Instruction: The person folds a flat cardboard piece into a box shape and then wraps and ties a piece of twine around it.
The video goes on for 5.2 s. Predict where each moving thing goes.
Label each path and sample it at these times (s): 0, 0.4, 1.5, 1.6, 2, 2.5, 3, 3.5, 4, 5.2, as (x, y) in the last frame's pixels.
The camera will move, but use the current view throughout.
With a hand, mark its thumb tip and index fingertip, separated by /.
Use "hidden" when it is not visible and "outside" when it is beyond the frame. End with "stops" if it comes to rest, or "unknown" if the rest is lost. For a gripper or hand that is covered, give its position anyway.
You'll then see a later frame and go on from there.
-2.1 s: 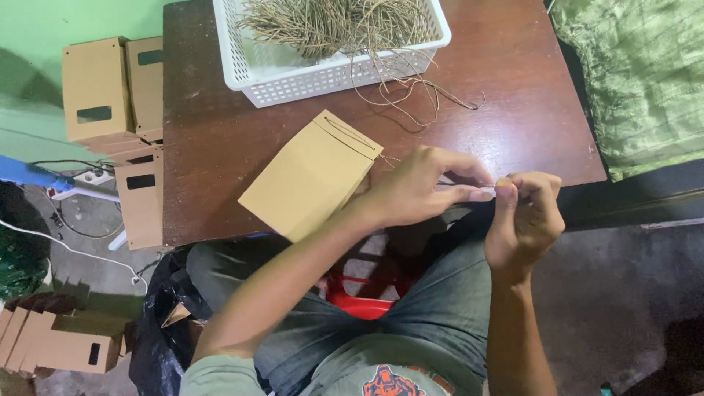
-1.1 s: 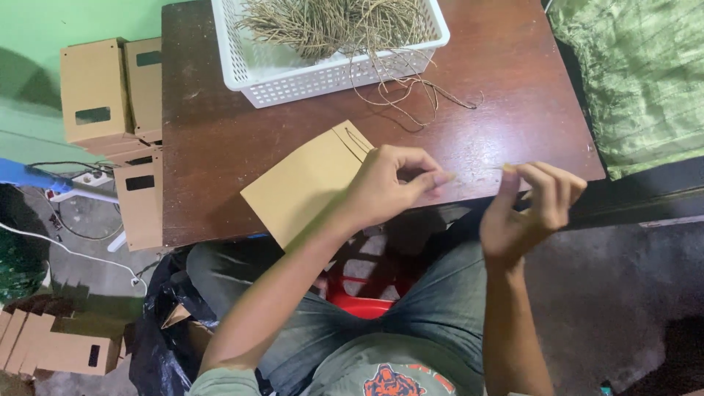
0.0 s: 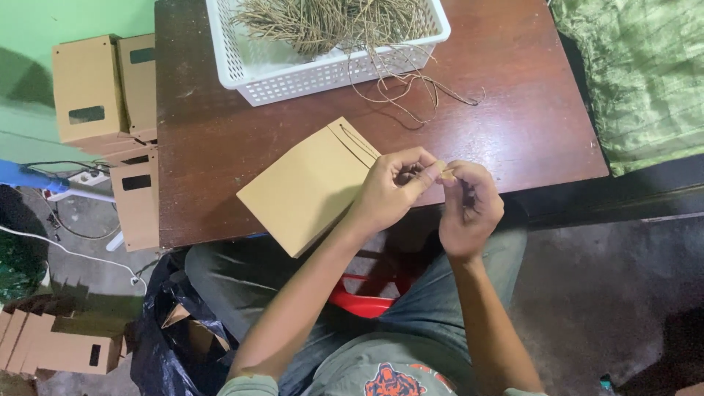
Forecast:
piece of jute twine: (405, 171) (409, 174) (413, 181) (414, 180) (421, 187) (423, 186) (423, 192) (428, 196) (435, 198) (444, 193)
left hand: (440, 166)/(445, 174) (441, 166)/(444, 179) (445, 177)/(451, 181) (444, 179)/(452, 182) (443, 199)/(449, 186) (435, 193)/(445, 177) (427, 190)/(440, 184) (427, 188)/(440, 187) (431, 188)/(439, 186) (439, 188)/(446, 190)
right hand: (449, 170)/(444, 177) (450, 172)/(444, 182) (460, 176)/(454, 182) (463, 176)/(457, 183) (459, 173)/(455, 183) (448, 173)/(441, 183) (451, 178)/(442, 188) (450, 177)/(445, 188) (451, 182)/(438, 195) (458, 192)/(452, 191)

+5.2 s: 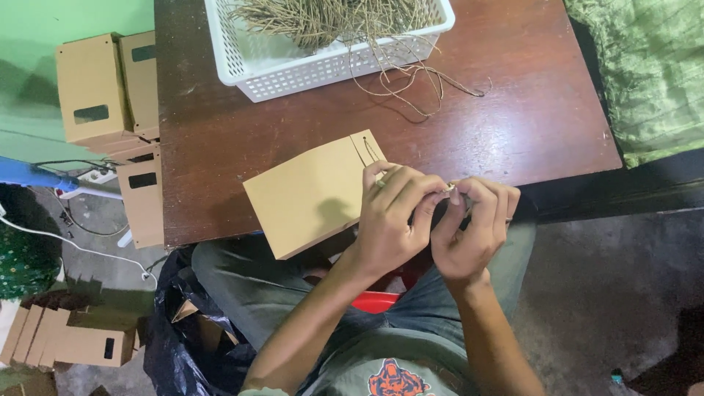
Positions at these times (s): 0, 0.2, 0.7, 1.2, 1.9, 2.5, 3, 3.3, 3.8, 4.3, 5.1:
piece of jute twine: (445, 190) (435, 190) (426, 181) (436, 190) (440, 186) (442, 186) (422, 199) (409, 198) (412, 194) (430, 193) (428, 190)
left hand: (440, 186)/(447, 187) (443, 187)/(446, 190) (438, 180)/(435, 175) (442, 194)/(439, 191) (441, 181)/(439, 187) (442, 172)/(441, 188) (455, 194)/(448, 200) (453, 192)/(450, 194) (434, 177)/(432, 189) (428, 174)/(426, 188) (415, 168)/(413, 183)
right hand: (460, 189)/(454, 188) (460, 181)/(452, 183) (437, 191)/(438, 174) (438, 190)/(443, 189) (456, 177)/(453, 188) (469, 179)/(458, 189) (469, 179)/(440, 217) (452, 190)/(439, 213) (448, 187)/(445, 214) (450, 199)/(446, 226) (483, 191)/(457, 206)

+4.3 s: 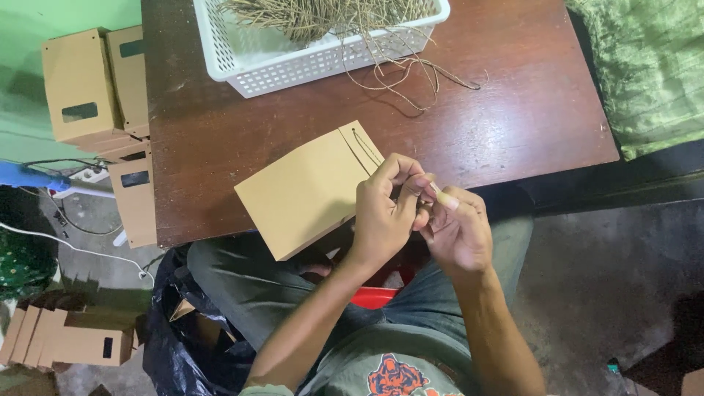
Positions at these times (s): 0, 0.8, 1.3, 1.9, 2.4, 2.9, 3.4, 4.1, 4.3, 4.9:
piece of jute twine: (427, 190) (425, 188) (409, 193) (403, 198) (405, 197) (405, 197) (407, 198) (404, 208) (404, 209) (408, 204)
left hand: (425, 171)/(422, 185) (411, 166)/(409, 180) (434, 184)/(427, 184) (438, 190)/(435, 183) (443, 197)/(440, 192) (439, 196)/(439, 199) (443, 192)/(443, 204) (444, 201)/(447, 201) (444, 203)/(448, 204) (450, 202)/(448, 193)
right hand: (447, 196)/(443, 223) (481, 188)/(454, 203) (427, 192)/(432, 194) (459, 195)/(459, 196) (445, 192)/(448, 198) (449, 201)/(448, 209) (459, 200)/(453, 211) (462, 201)/(442, 224) (458, 200)/(446, 228) (462, 200)/(450, 227)

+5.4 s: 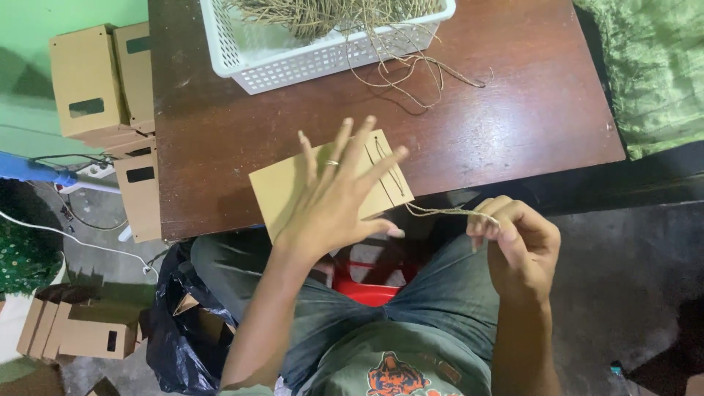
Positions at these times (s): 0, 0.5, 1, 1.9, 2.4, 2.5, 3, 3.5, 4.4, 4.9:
brown cardboard pouch box: (328, 187) (316, 181) (308, 174) (326, 135) (341, 154) (337, 155) (332, 147) (358, 174) (375, 184) (373, 183)
piece of jute twine: (433, 211) (453, 215) (441, 183) (445, 157) (384, 156) (361, 172) (315, 193) (327, 217) (400, 164) (396, 158)
left hand: (389, 233)/(399, 154) (396, 183)/(414, 168) (417, 182)/(356, 161) (364, 134)/(341, 147) (307, 140)/(324, 126) (284, 136)/(304, 118) (258, 148)/(276, 125) (262, 168)/(262, 155) (359, 193)/(350, 196) (325, 162)/(322, 168)
right hand: (502, 223)/(488, 243) (542, 249)/(523, 261) (558, 191)/(544, 209) (549, 186)/(535, 205) (458, 195)/(447, 206) (416, 219)/(412, 231) (339, 256)/(343, 261) (390, 275)/(369, 261) (503, 130)/(480, 159) (466, 157)/(460, 187)

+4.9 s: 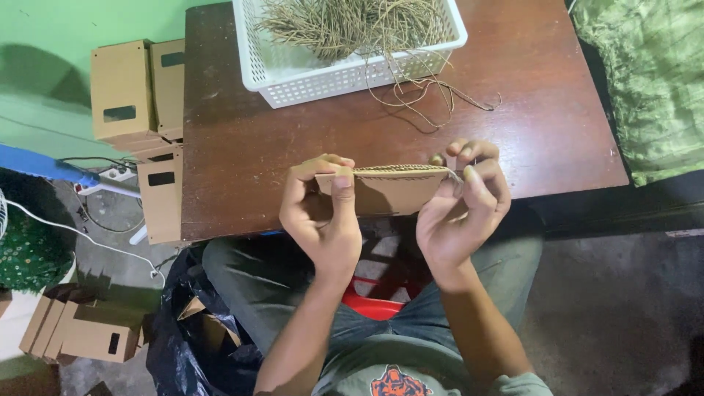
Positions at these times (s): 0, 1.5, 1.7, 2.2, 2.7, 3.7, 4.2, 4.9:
piece of jute twine: (409, 168) (397, 169) (394, 167) (392, 164) (390, 165) (391, 168) (389, 167) (383, 169)
left hand: (347, 167)/(343, 173) (360, 176)/(355, 168) (375, 182)/(375, 174) (379, 177)/(380, 181) (381, 179)/(377, 185) (388, 194)/(376, 192) (387, 194)/(376, 192) (349, 176)/(348, 168)
right hand: (474, 169)/(468, 196) (413, 169)/(433, 178) (412, 174)/(425, 183) (421, 165)/(417, 183) (416, 172)/(419, 179) (409, 175)/(416, 186) (393, 165)/(409, 184) (411, 185)/(414, 167)

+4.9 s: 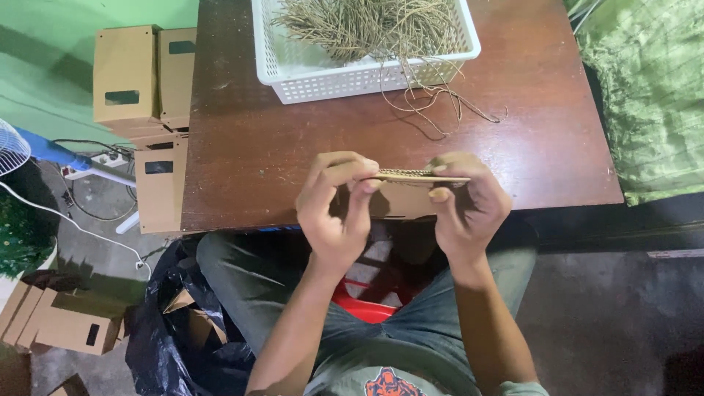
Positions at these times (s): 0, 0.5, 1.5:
brown cardboard pouch box: (407, 194) (398, 197) (393, 210)
left hand: (376, 176)/(375, 169) (356, 163)/(359, 162) (355, 184)/(357, 172)
right hand: (434, 190)/(433, 173) (440, 176)/(433, 166) (459, 185)/(434, 168)

